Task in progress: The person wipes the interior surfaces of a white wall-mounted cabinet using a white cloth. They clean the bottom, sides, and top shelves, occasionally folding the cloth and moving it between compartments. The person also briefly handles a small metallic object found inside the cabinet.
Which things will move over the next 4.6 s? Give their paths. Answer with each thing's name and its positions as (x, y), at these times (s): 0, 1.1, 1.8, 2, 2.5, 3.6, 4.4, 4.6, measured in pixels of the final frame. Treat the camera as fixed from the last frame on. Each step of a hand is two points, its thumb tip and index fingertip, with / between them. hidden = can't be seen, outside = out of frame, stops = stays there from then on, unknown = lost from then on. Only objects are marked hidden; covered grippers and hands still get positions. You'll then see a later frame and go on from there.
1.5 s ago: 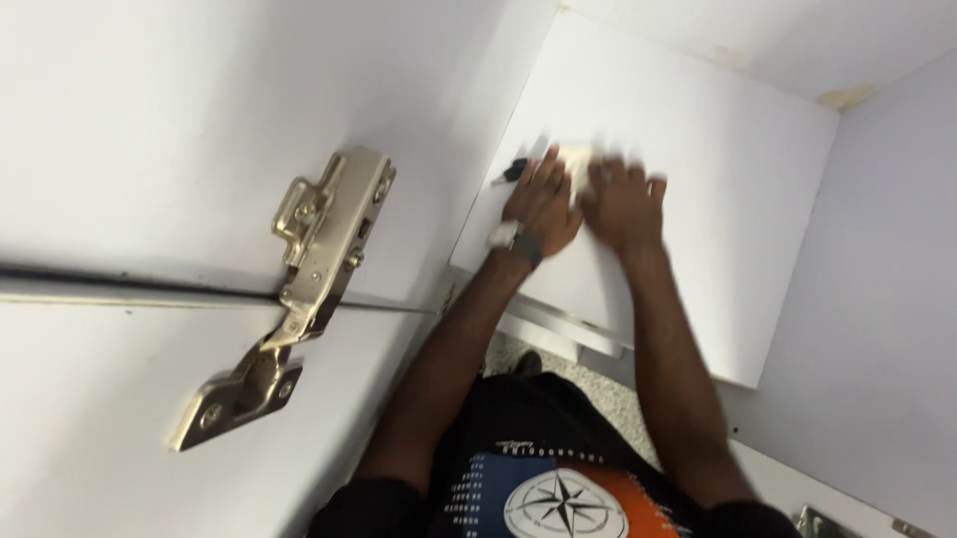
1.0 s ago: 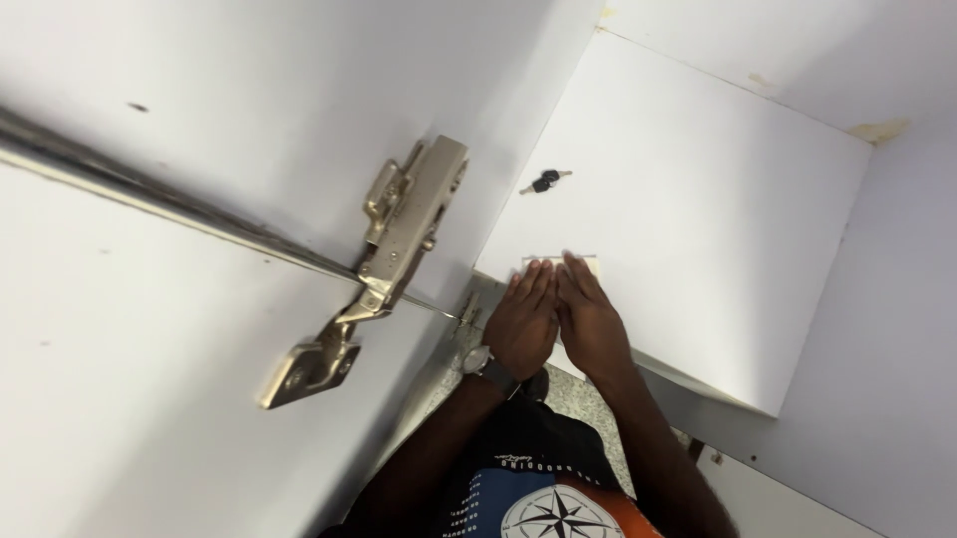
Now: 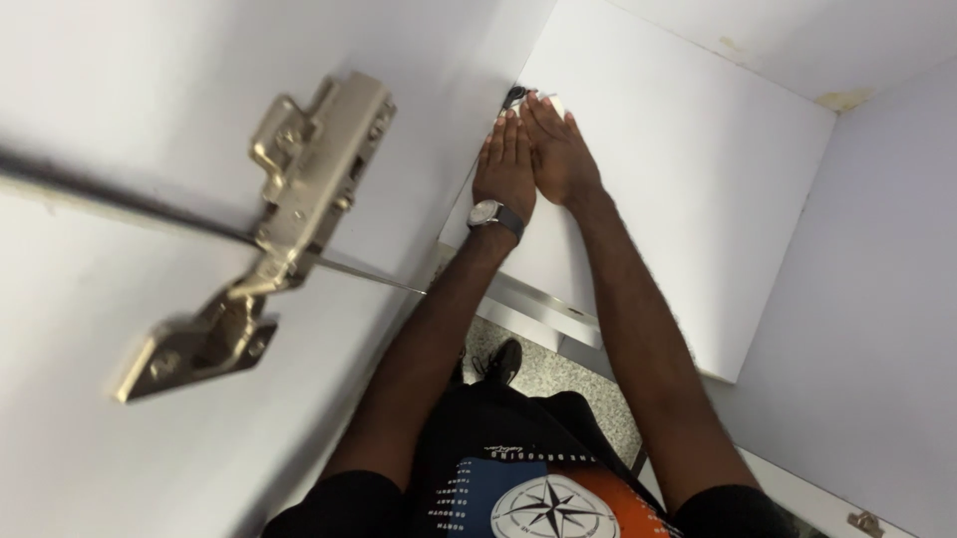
white cloth: (538, 114) (648, 334) (763, 335) (757, 323) (763, 296) (747, 101) (584, 271) (463, 231)
bunch of black-headed keys: (516, 96) (516, 96) (516, 96) (516, 96) (516, 96) (516, 96) (481, 233) (470, 275)
left hand: (528, 158)/(520, 121) (592, 333)/(600, 289) (673, 317)/(690, 279) (669, 314)/(689, 280) (673, 287)/(697, 249) (684, 138)/(683, 95) (432, 208)/(436, 189) (476, 294)/(481, 279)
right hand: (527, 141)/(526, 105) (603, 333)/(612, 291) (696, 336)/(703, 305) (693, 322)/(707, 293) (697, 288)/(713, 259) (701, 133)/(711, 97) (583, 239)/(590, 208) (618, 254)/(646, 229)

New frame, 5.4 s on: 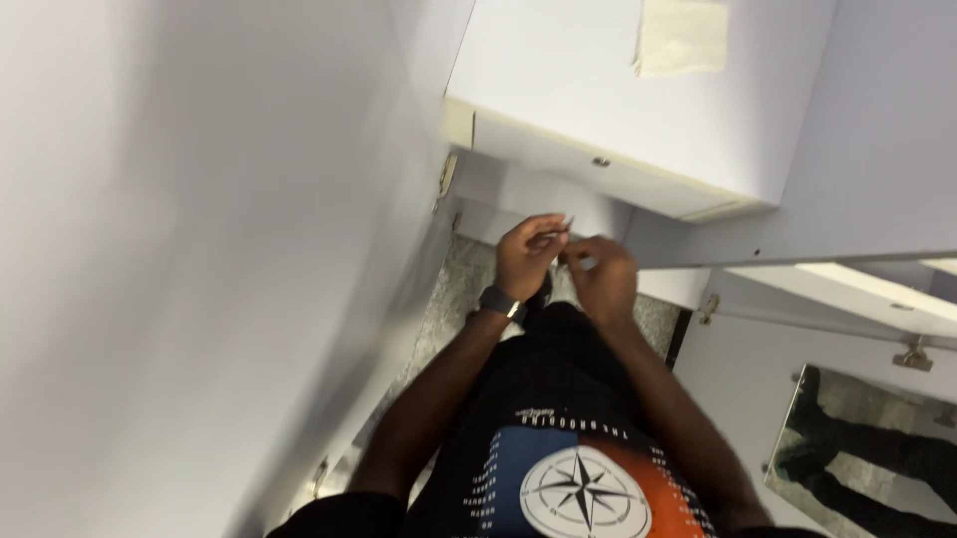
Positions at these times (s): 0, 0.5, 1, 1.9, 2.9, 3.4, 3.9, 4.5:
bunch of black-headed keys: (564, 242) (593, 195) (597, 155) stops
white lockable drawer: (601, 164) (601, 164) (601, 164) (601, 164) (601, 164) (601, 164) (607, 139) (600, 135)
left hand: (563, 240)/(558, 221) (597, 217)/(597, 185) (591, 179)/(591, 150) (589, 165)/(594, 137) (596, 157)/(588, 137) (584, 147)/(586, 141) (557, 159)/(554, 161) (553, 165)/(538, 144)
right hand: (564, 252)/(570, 252) (597, 192)/(601, 199) (594, 156)/(603, 165) (598, 146)/(606, 164) (591, 128)/(598, 141) (616, 162)/(602, 157) (723, 193)/(675, 184) (716, 188)/(673, 185)

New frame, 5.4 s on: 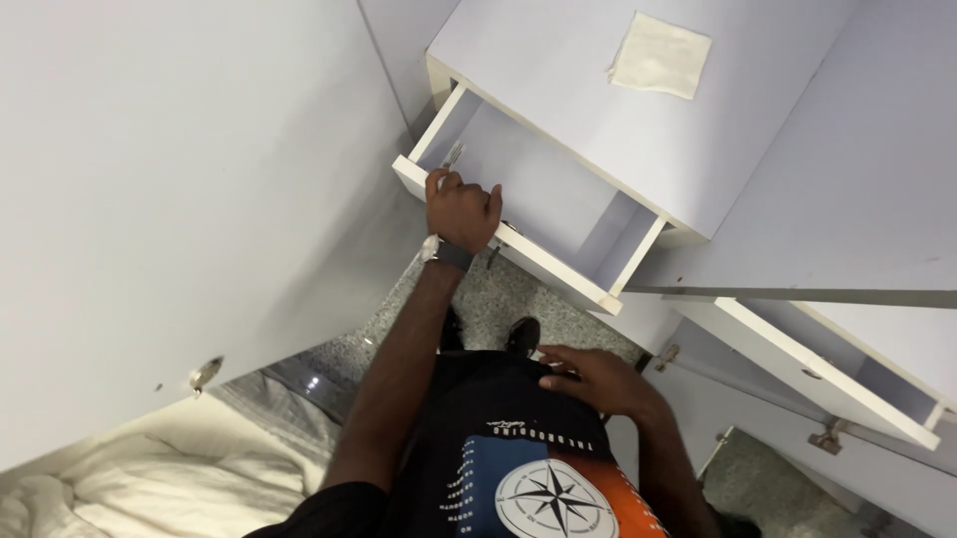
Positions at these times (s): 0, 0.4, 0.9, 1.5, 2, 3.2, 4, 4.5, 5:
white cloth: (659, 57) (659, 57) (664, 8) (645, 7) (607, 12) outside (470, 22) (463, 28) (469, 41)
white lockable drawer: (531, 197) (523, 190) (518, 198) (493, 197) (450, 221) (529, 207) stops
left hand: (497, 188)/(481, 206) (472, 208)/(461, 234) (458, 217)/(451, 245) (435, 234)/(426, 258) (394, 272)/(386, 293) (491, 30)/(486, 12) (462, 47)/(451, 21) (466, 58)/(459, 36) (463, 54)/(467, 43)
right hand: (545, 382)/(537, 349) (582, 212)/(583, 190) (598, 56)/(642, 13) (603, 29)/(633, 9) (584, 34)/outside (517, 42)/(498, 2) (485, 57)/(468, 34) (480, 70)/(464, 62) (490, 59)/(467, 58)

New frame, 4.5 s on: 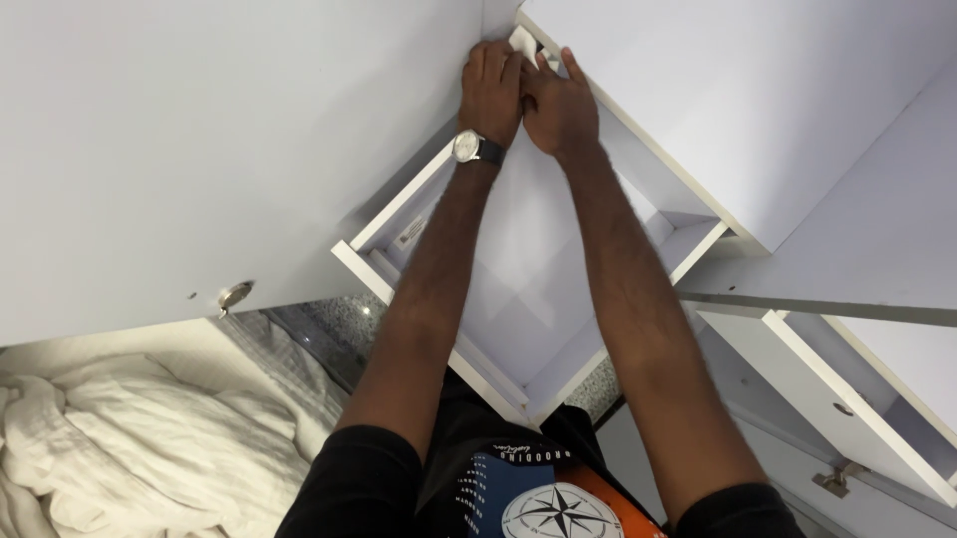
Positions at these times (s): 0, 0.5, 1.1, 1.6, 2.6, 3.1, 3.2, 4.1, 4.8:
white cloth: (525, 51) (528, 66) (516, 70) (477, 108) (409, 224) (384, 260) (394, 259) (409, 261) (415, 287)
left hand: (519, 75)/(517, 51) (517, 69)/(524, 59) (509, 89)/(499, 83) (465, 145)/(454, 144) (404, 250)/(400, 218) (398, 257)/(385, 221) (392, 250)/(386, 229) (404, 276)/(425, 262) (413, 297)/(428, 282)
right hand: (530, 91)/(516, 77) (544, 80)/(520, 73) (522, 70)/(510, 70) (485, 110)/(485, 102) (412, 252)/(395, 245) (402, 276)/(394, 257) (407, 275)/(406, 257) (410, 298)/(414, 282) (418, 316)/(418, 298)

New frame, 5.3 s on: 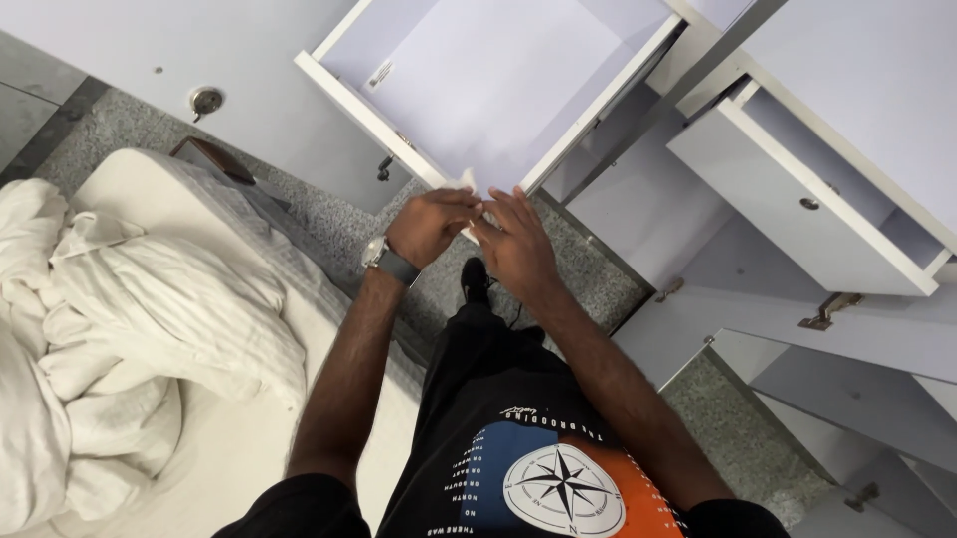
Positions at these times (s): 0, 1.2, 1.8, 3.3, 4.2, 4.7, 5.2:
white cloth: (471, 203) (704, 270) (802, 192) (729, 227) (536, 310) (521, 308) (545, 296)
left hand: (468, 221)/(479, 211) (687, 278)/(680, 264) (777, 197)/(801, 157) (709, 233)/(703, 230) (523, 326)/(524, 325) (519, 333)/(505, 321) (534, 320)/(521, 321)
right hand: (475, 232)/(471, 216) (703, 285)/(726, 246) (809, 221)/(851, 172) (732, 250)/(743, 216) (547, 316)/(543, 311) (521, 318)/(503, 296) (556, 275)/(542, 248)

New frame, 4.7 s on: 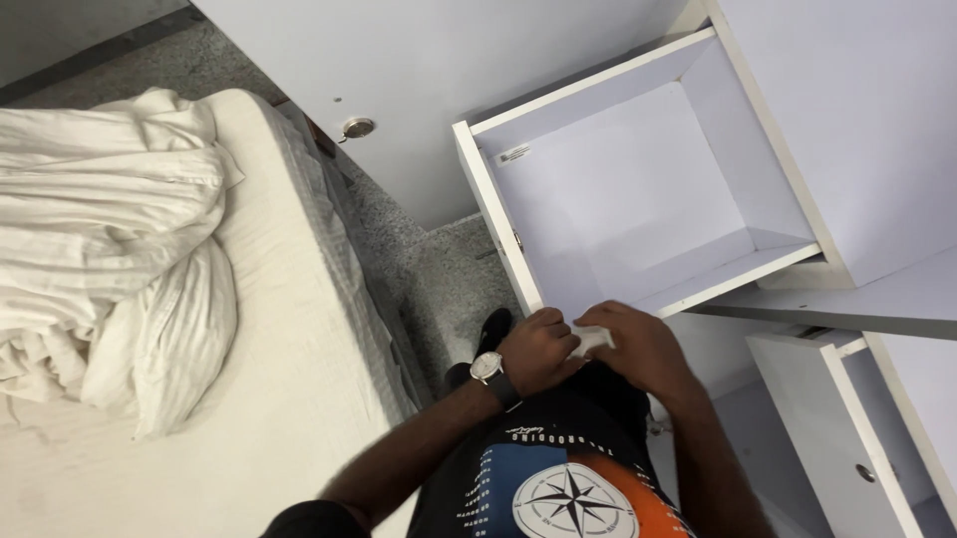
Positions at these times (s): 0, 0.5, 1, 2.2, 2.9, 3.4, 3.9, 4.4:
white cloth: (592, 342) (615, 341) (671, 225) (688, 96) (703, 107) (764, 234) (718, 287) (637, 206)
left hand: (579, 364)/(570, 348) (593, 359)/(580, 354) (634, 238)/(642, 236) (677, 148)/(684, 123) (664, 134)/(674, 116) (710, 254)/(738, 248) (686, 281)/(716, 263) (609, 217)/(619, 205)
right hand: (590, 352)/(580, 325) (636, 327)/(632, 297) (703, 230)/(701, 226) (697, 122)/(699, 90) (698, 143)/(701, 129) (739, 252)/(744, 249) (726, 294)/(735, 291) (658, 226)/(654, 212)

